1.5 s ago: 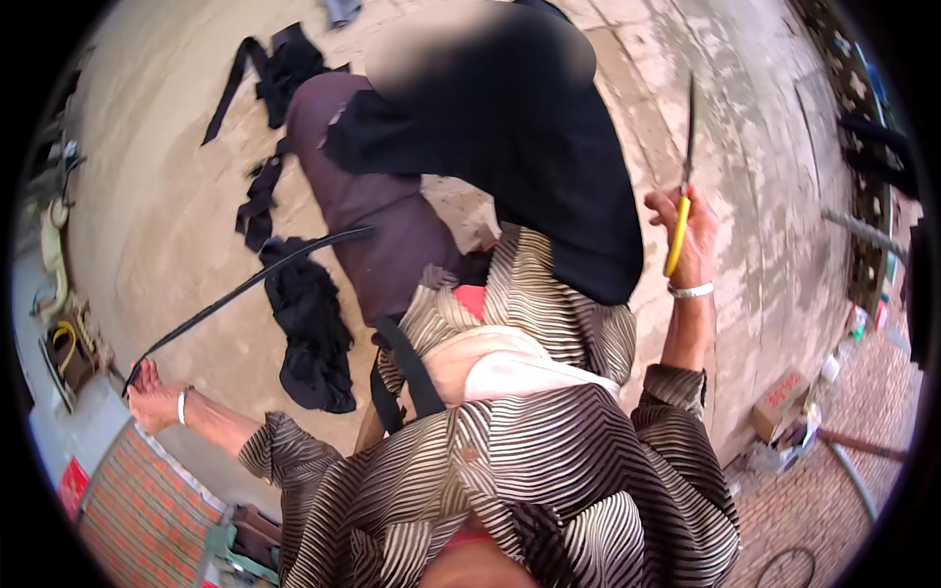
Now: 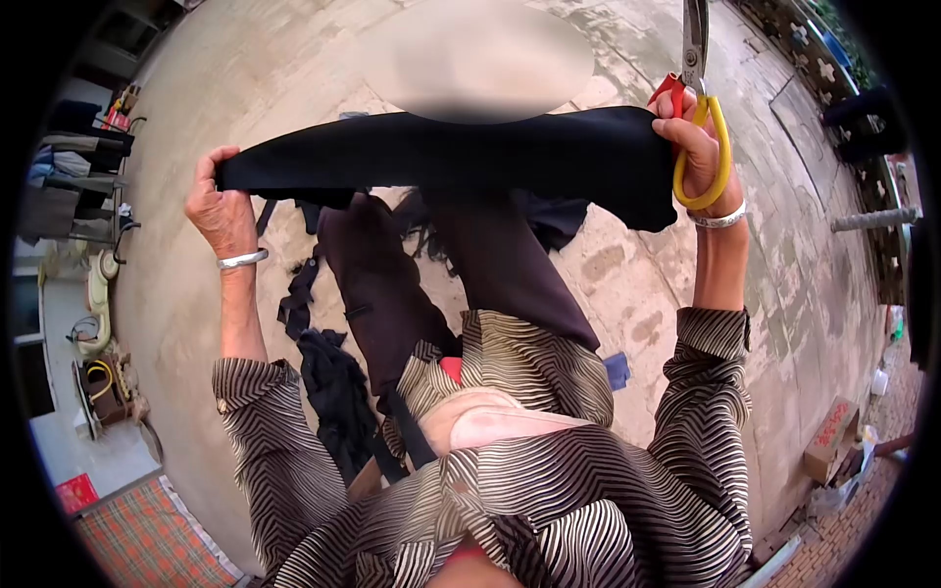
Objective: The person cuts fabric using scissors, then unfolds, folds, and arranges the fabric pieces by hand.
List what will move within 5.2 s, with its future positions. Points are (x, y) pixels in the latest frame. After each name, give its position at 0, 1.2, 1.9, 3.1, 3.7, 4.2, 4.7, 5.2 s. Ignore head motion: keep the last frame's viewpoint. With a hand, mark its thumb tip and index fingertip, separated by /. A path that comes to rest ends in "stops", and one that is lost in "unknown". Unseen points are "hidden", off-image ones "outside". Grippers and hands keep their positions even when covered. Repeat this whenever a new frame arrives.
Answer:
scissors with yellow and red handles: (695, 88) (659, 201) (667, 188) (672, 196) (651, 197) (633, 202) (585, 201) (598, 273)
large black fabric piece: (456, 151) (465, 274) (503, 274) (527, 266) (467, 284) (466, 283) stops
left hand: (235, 166)/(235, 151) (366, 401)/(374, 379) (370, 369)/(360, 364) (357, 382)/(360, 386) (374, 376)/(377, 379) (326, 360)/(325, 349) (355, 252)/(342, 222) (340, 232)/(339, 230)
right hand: (659, 122)/(669, 124) (649, 236)/(650, 228) (656, 217)/(656, 212) (663, 226)/(665, 221) (637, 225)/(635, 215) (616, 223)/(620, 223) (565, 227)/(574, 222) (584, 283)/(583, 295)

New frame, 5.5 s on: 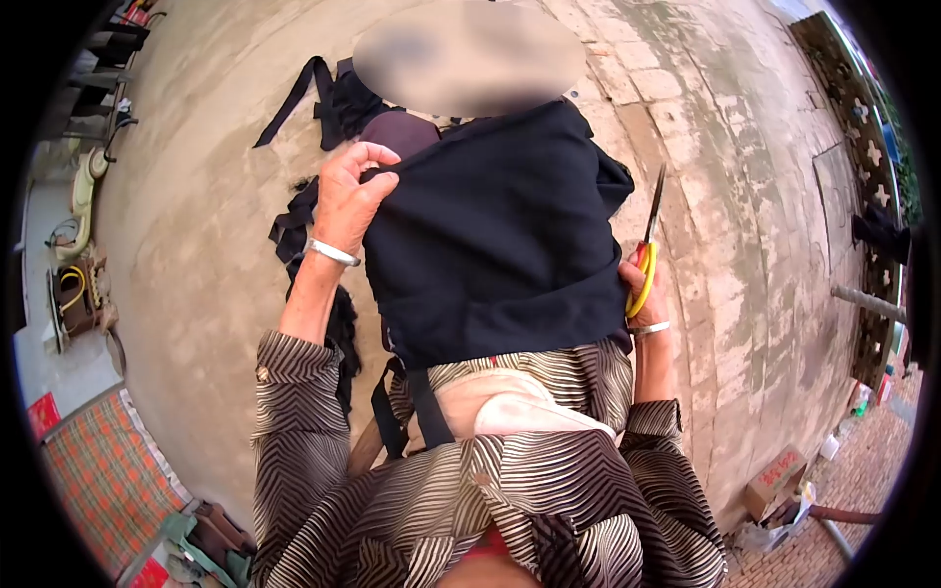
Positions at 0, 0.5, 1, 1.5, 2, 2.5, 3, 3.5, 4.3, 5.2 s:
scissors with yellow and red handles: (648, 244) (645, 233) (644, 288) (620, 246) outside (675, 96) (612, 165) (628, 78) (651, 102) (675, 222)
large black fabric piece: (497, 238) (494, 239) (483, 225) (479, 230) (366, 47) (497, 137) (503, 183) (472, 134) (491, 181) (488, 182)
left hand: (393, 171)/(395, 158) (388, 163)/(377, 172) (344, 174)/(358, 170) (306, 203)/(319, 193) (84, 257)/(102, 206) (388, 330)/(359, 264) (445, 283)/(448, 244) (322, 123)/(337, 95) (457, 277)/(450, 270) (513, 288)/(509, 289)
right hand: (620, 260)/(628, 265) (617, 247)/(628, 255) (609, 320)/(647, 300) (618, 276)/(633, 262) (734, 0)/outside outside (598, 184)/(619, 183) (589, 114)/(603, 108) (625, 147)/(638, 137) (655, 248)/(661, 255)

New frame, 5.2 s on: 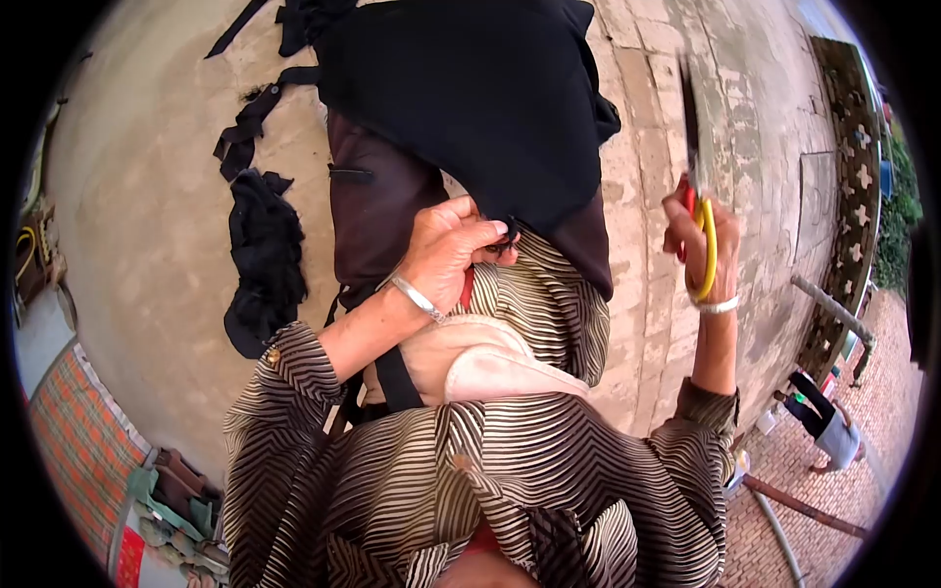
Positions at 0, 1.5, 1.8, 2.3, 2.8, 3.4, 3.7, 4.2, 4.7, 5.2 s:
scissors with yellow and red handles: (695, 184) (567, 279) (567, 281) (560, 273) (559, 275) (552, 266) (548, 264) (538, 254) (525, 245) (530, 248)
large black fabric piece: (478, 96) (465, 89) (465, 92) (459, 90) (460, 89) (462, 88) (458, 85) stops
left hand: (503, 223)/(498, 224) (501, 236)/(510, 238) (502, 236)/(508, 239) (504, 246)/(495, 260) (501, 245)/(491, 261) (503, 251)/(492, 266) (502, 250)/(493, 267) (506, 259)/(500, 269) stops
right hand: (669, 205)/(671, 214) (555, 312)/(587, 308) (553, 313)/(587, 307) (552, 321)/(579, 300) (541, 319)/(575, 298) (531, 309)/(571, 293) (527, 321)/(567, 291) (520, 304)/(562, 285) (513, 308)/(543, 280) (510, 285)/(545, 280)

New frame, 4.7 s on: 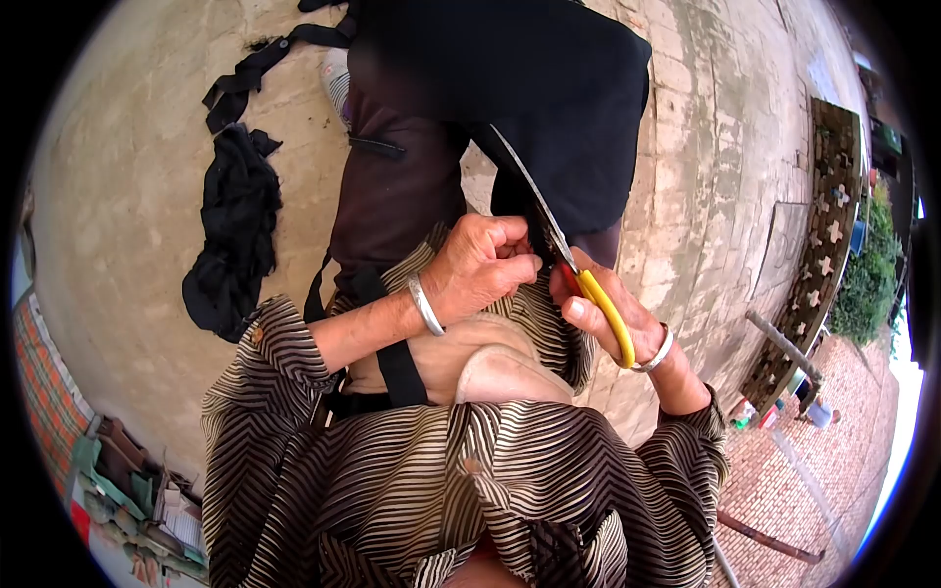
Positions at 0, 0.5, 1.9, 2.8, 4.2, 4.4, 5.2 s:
scissors with yellow and red handles: (565, 253) (566, 256) (552, 231) (535, 224) (524, 217) stops
large black fabric piece: (522, 81) (524, 81) (519, 76) (593, 95) (589, 113) (562, 80) (518, 72)
left hand: (538, 265)/(531, 273) (534, 267)/(531, 271) (535, 274)/(541, 262) (464, 115)/(477, 129) (474, 134)/(478, 149) (477, 142)/(484, 157) (473, 146)/(474, 171)
right hand: (556, 312)/(568, 288) (550, 290)/(568, 288) (535, 276)/(559, 264) (523, 253)/(542, 267) (505, 277)/(522, 255) (510, 287)/(523, 243) (517, 238)/(536, 252)

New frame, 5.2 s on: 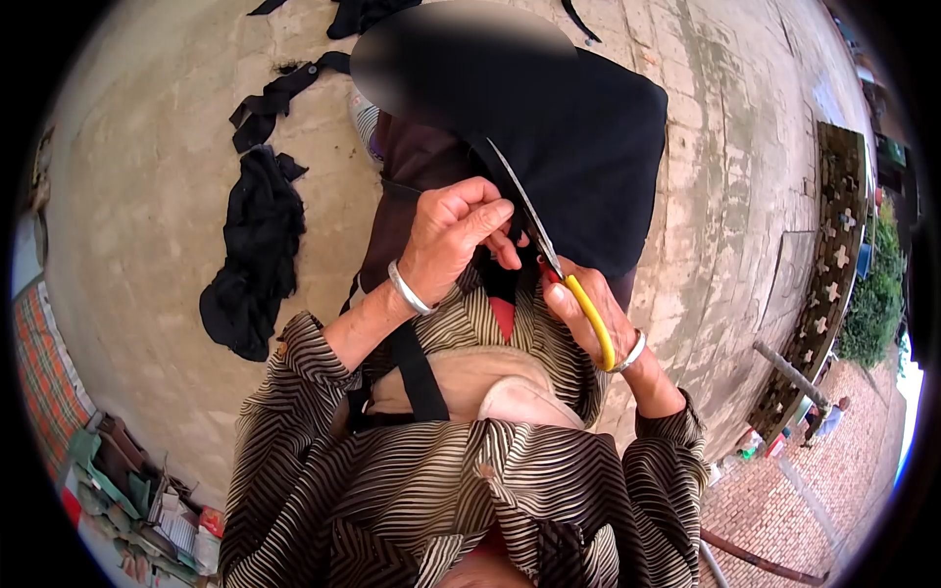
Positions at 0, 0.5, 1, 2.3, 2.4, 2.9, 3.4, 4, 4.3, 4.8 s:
scissors with yellow and red handles: (551, 260) (547, 249) (547, 246) (543, 235) (542, 233) (544, 222) (542, 220) (536, 215) (557, 219) (558, 223)
large black fabric piece: (551, 132) (547, 127) (545, 126) (533, 118) (531, 116) (534, 109) (531, 105) (577, 123) (608, 142) (596, 132)
left hand: (509, 201)/(508, 223) (509, 208)/(509, 226) (506, 212)/(510, 225) (487, 163)/(485, 173) (487, 164)/(488, 173) (498, 170)/(500, 180) (497, 172)/(497, 183) (493, 178)/(493, 187) (457, 125)/(471, 140) (460, 120)/(460, 132)
right hand: (545, 286)/(558, 296) (537, 290)/(535, 274) (538, 268)/(541, 279) (524, 267)/(565, 278) (523, 274)/(567, 279) (529, 273)/(559, 265) (531, 259)/(563, 265) (523, 242)/(548, 260) (546, 248)/(554, 265) (542, 256)/(561, 269)

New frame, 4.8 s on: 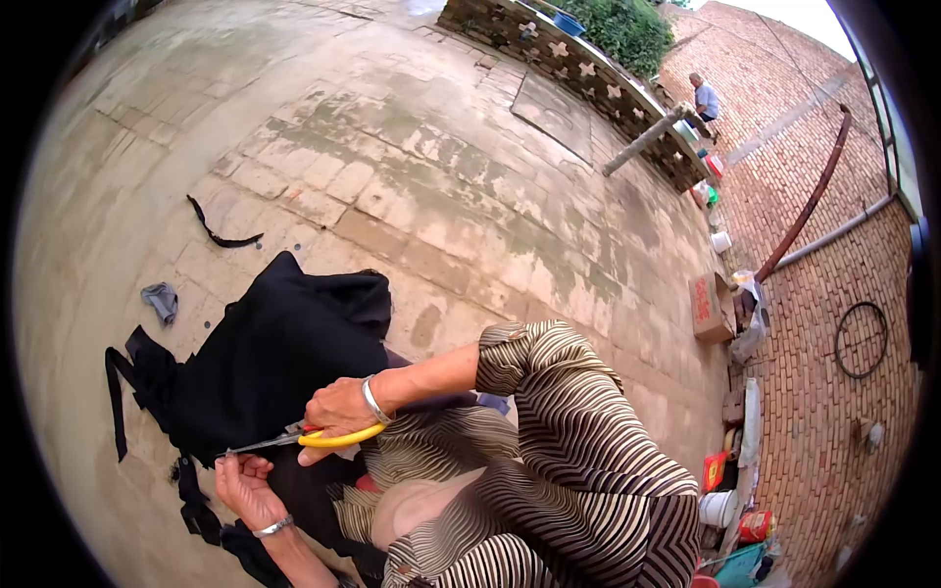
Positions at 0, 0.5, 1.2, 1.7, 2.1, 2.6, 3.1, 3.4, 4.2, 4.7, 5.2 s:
scissors with yellow and red handles: (298, 435) (297, 439) (285, 434) (301, 433) (309, 435) (306, 433) (290, 434) (287, 435) (281, 435) (266, 442) (255, 447)
large black fabric piece: (265, 360) (255, 373) (220, 413) (218, 413) (219, 410) (221, 411) (220, 409) (219, 412) (214, 420) stops
left hand: (223, 452)/(231, 454) (227, 450)/(235, 458) (228, 453)/(234, 459) (226, 457)/(236, 458) (230, 449)/(238, 451) (236, 450)/(243, 449) (238, 454)/(248, 450) (242, 454)/(252, 455) (243, 458)/(253, 456) (243, 461)/(253, 463) (248, 461)/(257, 466)
right hand: (305, 465)/(344, 438) (307, 466)/(340, 433) (303, 466)/(320, 430) (322, 472)/(333, 428) (325, 472)/(342, 430) (320, 469)/(343, 429) (307, 468)/(322, 427) (294, 462)/(321, 432) (288, 463)/(312, 428) (275, 475)/(295, 435) (266, 478)/(287, 443)

